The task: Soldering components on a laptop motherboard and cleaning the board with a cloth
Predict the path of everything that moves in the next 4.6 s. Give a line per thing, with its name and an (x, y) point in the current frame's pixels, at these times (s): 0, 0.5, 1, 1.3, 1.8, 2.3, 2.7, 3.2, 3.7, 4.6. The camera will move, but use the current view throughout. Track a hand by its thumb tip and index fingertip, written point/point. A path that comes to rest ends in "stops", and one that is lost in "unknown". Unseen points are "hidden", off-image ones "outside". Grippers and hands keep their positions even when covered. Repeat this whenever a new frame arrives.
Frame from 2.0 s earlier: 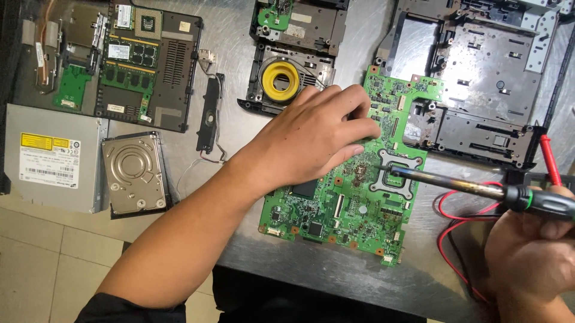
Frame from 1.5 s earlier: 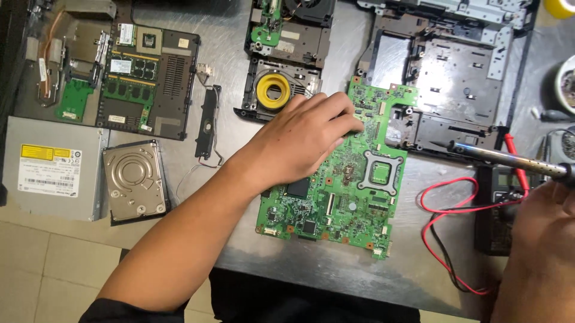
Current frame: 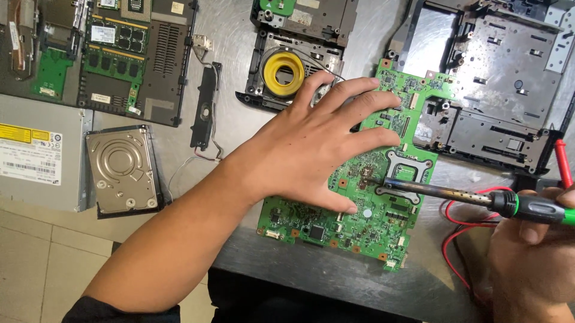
green and black soldering iron: (497, 202) (496, 201) (495, 205) (493, 206) (495, 207) (494, 209) (496, 208) (497, 207) (493, 214) (488, 214)
right hand: (573, 216)/(561, 211) outside/(565, 207) outside/(567, 212) outside/(566, 213) outside/(564, 214) outside/(563, 217) outside/(567, 217) outside/(570, 216) outside/(564, 228) outside/(565, 239)

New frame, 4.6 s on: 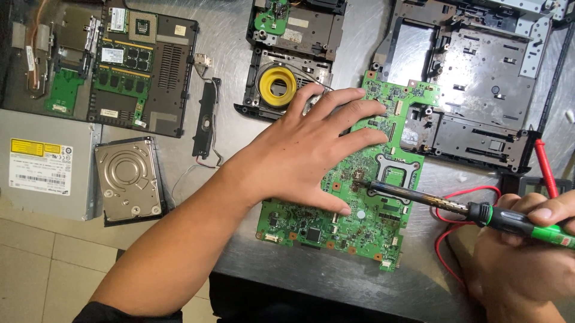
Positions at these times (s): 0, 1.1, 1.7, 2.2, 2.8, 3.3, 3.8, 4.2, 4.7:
right hand: outside/(549, 233) outside/(548, 232) outside/(552, 220) outside/(548, 222) outside/(559, 225) outside/(553, 217) outside/(560, 220) outside/(556, 218) outside/(554, 218)

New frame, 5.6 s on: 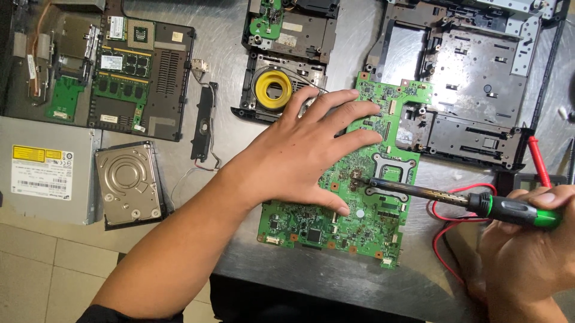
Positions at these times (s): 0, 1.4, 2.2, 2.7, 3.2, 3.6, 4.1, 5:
green and black soldering iron: (476, 203) (475, 202) (478, 202) (477, 201) (494, 201) (551, 188) outside outside
green laptop motherboard: (341, 179) (341, 179) (341, 179) (341, 179) (341, 179) (341, 179) (341, 179) (335, 167)
left hand: (341, 217)/(377, 135) (342, 217)/(376, 135) (342, 217)/(377, 135) (342, 218)/(378, 135) (342, 219)/(378, 139) (356, 194)/(382, 135) (387, 171)/(422, 122) (441, 109)/(478, 67)
right hand: outside/(548, 209) (570, 193)/(546, 209) (573, 192)/(550, 208) outside/(549, 207) outside/(571, 200) outside outside outside

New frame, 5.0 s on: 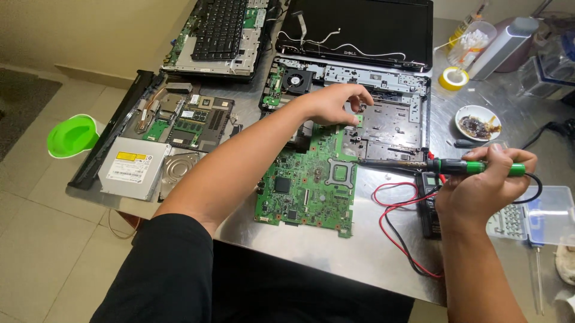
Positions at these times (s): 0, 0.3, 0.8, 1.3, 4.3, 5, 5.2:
green and black soldering iron: (440, 166) (437, 166) (421, 172) (398, 177) (410, 212) stops
green laptop motherboard: (313, 178) (306, 180) (313, 197) (320, 207) (318, 187) stops
left hand: (357, 124)/(371, 106) (340, 116)/(356, 97) (256, 139)/(249, 115) (258, 174)/(236, 156) (300, 201)/(315, 161) stops
right hand: (496, 148)/(504, 159) (494, 148)/(499, 157) (473, 151)/(478, 160) (440, 155)/(449, 162) (440, 196)/(441, 205) (435, 195)/(440, 202) (440, 195)/(441, 205)

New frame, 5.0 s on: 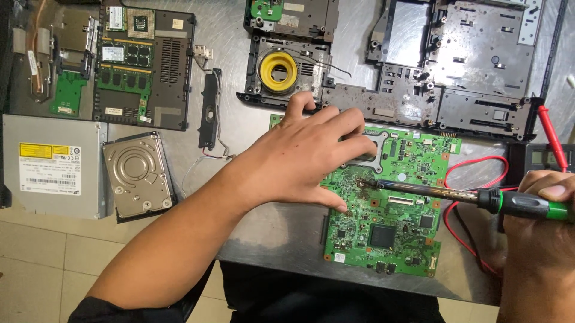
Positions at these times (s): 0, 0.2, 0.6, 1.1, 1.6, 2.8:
left hand: (339, 212)/(366, 151) (340, 211)/(365, 151) (340, 211)/(366, 151) (340, 212)/(367, 151) (341, 213)/(373, 140) (340, 214)/(374, 140)
right hand: (538, 181)/(551, 201) (548, 182)/(548, 201) (526, 183)/(551, 200) (529, 183)/(550, 202) (555, 193)/(545, 198) (541, 186)/(549, 199)

